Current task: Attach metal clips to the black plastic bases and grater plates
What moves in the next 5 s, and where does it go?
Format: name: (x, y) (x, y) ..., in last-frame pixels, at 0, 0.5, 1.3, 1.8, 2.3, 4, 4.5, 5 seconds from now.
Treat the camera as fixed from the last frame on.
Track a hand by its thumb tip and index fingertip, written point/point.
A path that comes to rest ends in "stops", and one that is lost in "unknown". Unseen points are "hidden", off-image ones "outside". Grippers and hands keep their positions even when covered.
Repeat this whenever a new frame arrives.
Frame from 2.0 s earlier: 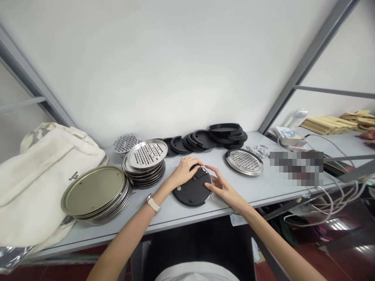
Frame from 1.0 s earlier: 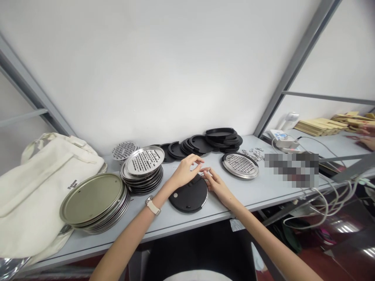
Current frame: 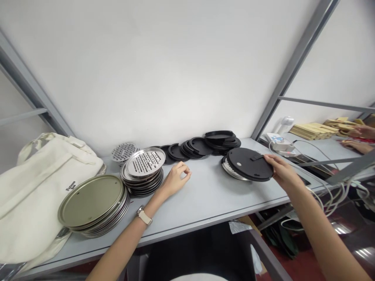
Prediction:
grater plate with black plastic base: (250, 164) (242, 163) (240, 157) (242, 164) (242, 163) hidden (241, 163) (237, 165)
left hand: (190, 173)/(189, 176) (191, 175)/(190, 178) (191, 177)/(192, 180) (193, 179)/(192, 183) (192, 181)/(192, 184) (195, 185)/(192, 189) stops
right hand: (264, 155)/(264, 157) (256, 157)/(257, 159) (251, 162)/(240, 159) (244, 177)/(232, 176) (248, 180)/(237, 180) unknown

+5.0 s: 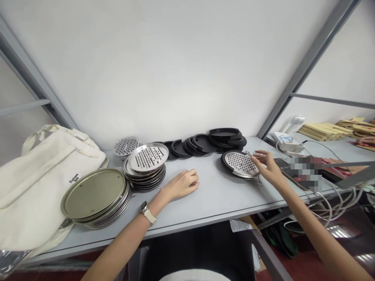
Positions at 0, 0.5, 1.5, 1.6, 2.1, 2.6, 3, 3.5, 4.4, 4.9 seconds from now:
left hand: (197, 183)/(194, 187) (198, 184)/(195, 188) (197, 184)/(194, 188) (197, 184)/(193, 188) (197, 184)/(193, 188) (190, 181)/(189, 188) (196, 195)/(184, 203) (152, 208)/(152, 218) (149, 214)/(152, 216) (152, 213)/(154, 216)
right hand: (251, 159)/(253, 151) (242, 175)/(236, 163) (245, 174)/(240, 165) (244, 175)/(240, 165) (242, 175)/(237, 164) (218, 194)/(211, 185) (221, 195)/(215, 189) (220, 195)/(214, 190) (262, 175)/(262, 173) (262, 169)/(260, 165)

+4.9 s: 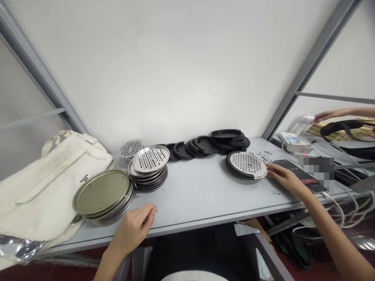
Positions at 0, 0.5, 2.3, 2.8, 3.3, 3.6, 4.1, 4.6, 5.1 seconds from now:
olive-green round metal plate: (102, 192) (102, 192) (100, 192) (100, 192) (99, 190) (119, 189) (195, 196) (197, 198) (198, 197)
left hand: (153, 212)/(155, 216) (154, 213)/(155, 218) (113, 206)/(111, 205) (113, 207)/(113, 205) (107, 204)/(108, 201) (123, 214)/(127, 211) (200, 216)/(199, 218) (145, 166)/(144, 168) (125, 151)/(125, 151)
right hand: (267, 171)/(264, 167) (270, 171)/(268, 168) (267, 170)/(268, 169) (274, 186)/(274, 185) (275, 189)/(274, 183) (267, 193)/(265, 185) (222, 199)/(219, 198) (220, 200)/(215, 198) (220, 197)/(216, 197)

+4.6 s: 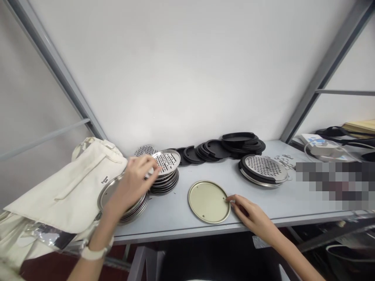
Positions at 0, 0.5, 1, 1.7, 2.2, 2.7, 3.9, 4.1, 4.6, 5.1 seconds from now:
small perforated metal disc: (145, 152) (145, 153) (147, 152) (143, 148) (174, 138) (212, 194) (210, 197) stops
left hand: (159, 169)/(158, 171) (139, 154)/(140, 154) (142, 156)/(140, 156) (136, 147)/(136, 149) (165, 148)/(166, 148) (202, 190)/(204, 198) (198, 182)/(199, 183) stops
right hand: (233, 205)/(228, 203) (234, 202)/(229, 202) (235, 203)/(228, 202) (231, 205)/(228, 202) (227, 213)/(228, 201) (236, 200)/(232, 196) (218, 200)/(209, 196) (211, 202)/(202, 199) (213, 202)/(203, 194) (210, 213)/(206, 188)

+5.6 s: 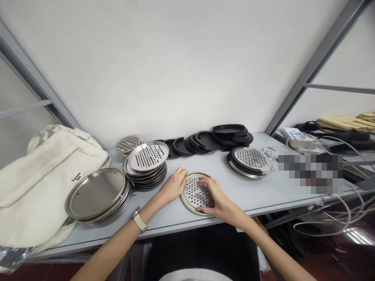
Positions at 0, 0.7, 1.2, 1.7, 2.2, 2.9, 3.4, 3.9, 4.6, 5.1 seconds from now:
olive-green round metal plate: (199, 194) (200, 188) (202, 188) (204, 188) (202, 188) stops
left hand: (186, 177)/(189, 179) (183, 178)/(186, 179) (184, 178)/(187, 177) (200, 204)/(199, 170) (198, 207)/(199, 169) (198, 205)/(203, 171) (197, 206)/(202, 172) (196, 206)/(201, 173) (197, 204)/(201, 171) (197, 205)/(201, 169)
right hand: (200, 207)/(198, 183) (205, 201)/(204, 190) (205, 201)/(207, 177) (207, 201)/(208, 172) (206, 203)/(206, 170) (206, 202)/(205, 166) (205, 203)/(204, 170) (205, 204)/(203, 170) stops

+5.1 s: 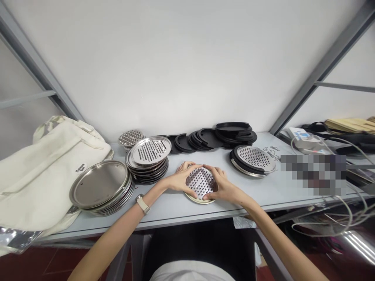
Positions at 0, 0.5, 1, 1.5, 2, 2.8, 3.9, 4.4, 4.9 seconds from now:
left hand: (197, 201)/(203, 166) (198, 197)/(201, 168) (196, 179)/(200, 169) (191, 172)/(197, 170) (188, 170)/(194, 174) (186, 169)/(195, 173) (186, 170)/(193, 174) (187, 169)/(194, 168) (186, 169)/(189, 169)
right hand: (204, 198)/(203, 165) (205, 194)/(204, 167) (209, 182)/(206, 175) (210, 181)/(206, 179) (210, 181)/(206, 180) (208, 183)/(203, 181) (207, 184)/(200, 181) stops

